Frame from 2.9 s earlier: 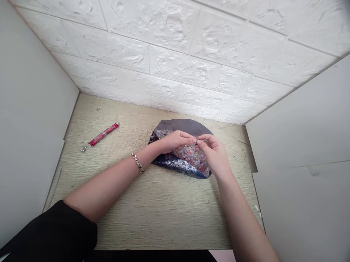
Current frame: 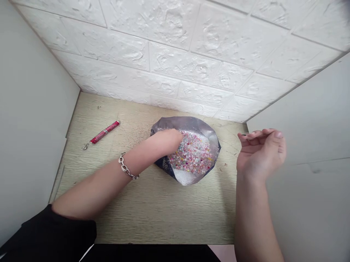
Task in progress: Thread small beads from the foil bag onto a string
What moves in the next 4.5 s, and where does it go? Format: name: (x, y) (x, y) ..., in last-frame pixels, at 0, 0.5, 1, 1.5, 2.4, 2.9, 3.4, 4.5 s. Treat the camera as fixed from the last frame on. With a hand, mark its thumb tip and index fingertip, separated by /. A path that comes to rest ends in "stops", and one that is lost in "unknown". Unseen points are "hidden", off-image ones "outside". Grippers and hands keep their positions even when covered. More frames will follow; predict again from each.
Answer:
thin clear beading string: (212, 137) (217, 139) (221, 141) (221, 140) hidden hidden (203, 121) (210, 135)
left hand: (175, 143)/(176, 147) (183, 142)/(180, 145) (190, 143)/(187, 144) (168, 138)/(167, 142) (191, 138)/(193, 140) (205, 118)/(218, 113) (200, 113)/(196, 128) (207, 135)/(199, 145)
right hand: (282, 132)/(265, 134) (282, 133)/(266, 134) (275, 131)/(259, 134) (271, 131)/(256, 134) (261, 132)/(272, 112) unknown

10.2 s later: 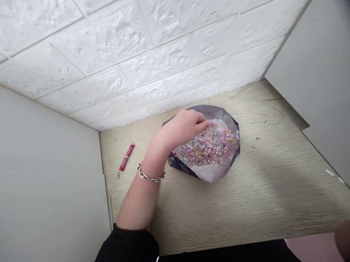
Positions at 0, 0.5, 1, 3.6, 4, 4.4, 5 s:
thin clear beading string: hidden (212, 113) (189, 104) hidden (214, 126) (212, 122) (205, 114)
small pale bead: hidden hidden hidden hidden (218, 122) (217, 119) (209, 100)
left hand: (210, 122)/(199, 133) (209, 112)/(211, 120) (190, 105)/(193, 107) (178, 102)/(186, 110) (214, 126)/(211, 136) (212, 122)/(210, 131) (207, 116)/(210, 115)

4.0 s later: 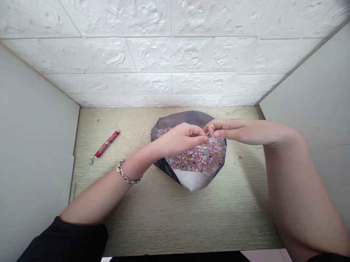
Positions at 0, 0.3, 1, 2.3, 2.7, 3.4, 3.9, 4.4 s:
thin clear beading string: (208, 138) (207, 134) (202, 125) (195, 125) (196, 123) stops
small pale bead: (213, 135) (212, 132) (211, 113) (204, 117) (198, 119) stops
left hand: (209, 139)/(203, 148) (208, 134)/(203, 142) (204, 127)/(207, 126) (196, 126)/(195, 131) (198, 123)/(197, 126) (198, 121)/(198, 124) (198, 122)/(198, 126) (197, 122)/(196, 127)
right hand: (213, 134)/(208, 140) (214, 132)/(209, 134) (210, 111)/(210, 115) (204, 118)/(205, 119) (200, 119)/(200, 119) stops

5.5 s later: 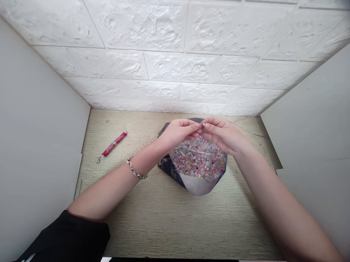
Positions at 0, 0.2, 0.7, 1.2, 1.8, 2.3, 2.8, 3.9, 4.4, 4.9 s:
thin clear beading string: (201, 126) (200, 122) (197, 126) (197, 126) (196, 127) (197, 125) (200, 125) (205, 132) stops
left hand: (202, 126)/(203, 129) (200, 123)/(201, 126) (196, 127)/(197, 130) (195, 127)/(196, 131) (194, 128)/(194, 133) (196, 126)/(197, 131) (201, 124)/(199, 134) (209, 132)/(199, 141) (205, 127)/(200, 135) (205, 129)/(200, 136)
right hand: (204, 125)/(205, 125) (204, 122)/(204, 122) (199, 125)/(198, 124) (199, 126)/(198, 124) (197, 126)/(197, 125) (197, 126)/(198, 125) (201, 126)/(199, 126) (210, 134)/(207, 137) (209, 155)/(211, 162) (205, 157)/(205, 163)

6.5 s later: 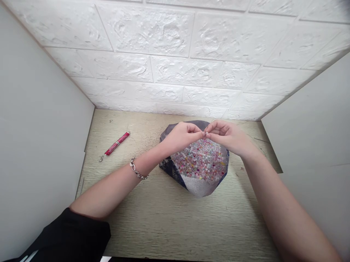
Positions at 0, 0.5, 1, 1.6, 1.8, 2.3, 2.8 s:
thin clear beading string: (205, 133) (204, 134) (204, 133) (209, 131) (217, 128) (227, 126) (231, 113)
left hand: (210, 134)/(201, 141) (209, 135)/(200, 142) (207, 131)/(200, 142) (205, 127)/(208, 137) (207, 124)/(211, 143) (205, 122)/(206, 136) (196, 115)/(197, 124)
right hand: (205, 136)/(208, 134) (204, 138)/(206, 135) (204, 136)/(203, 136) (210, 129)/(213, 129) (229, 114)/(229, 118) (277, 93)/(283, 100) (312, 88)/(306, 89)

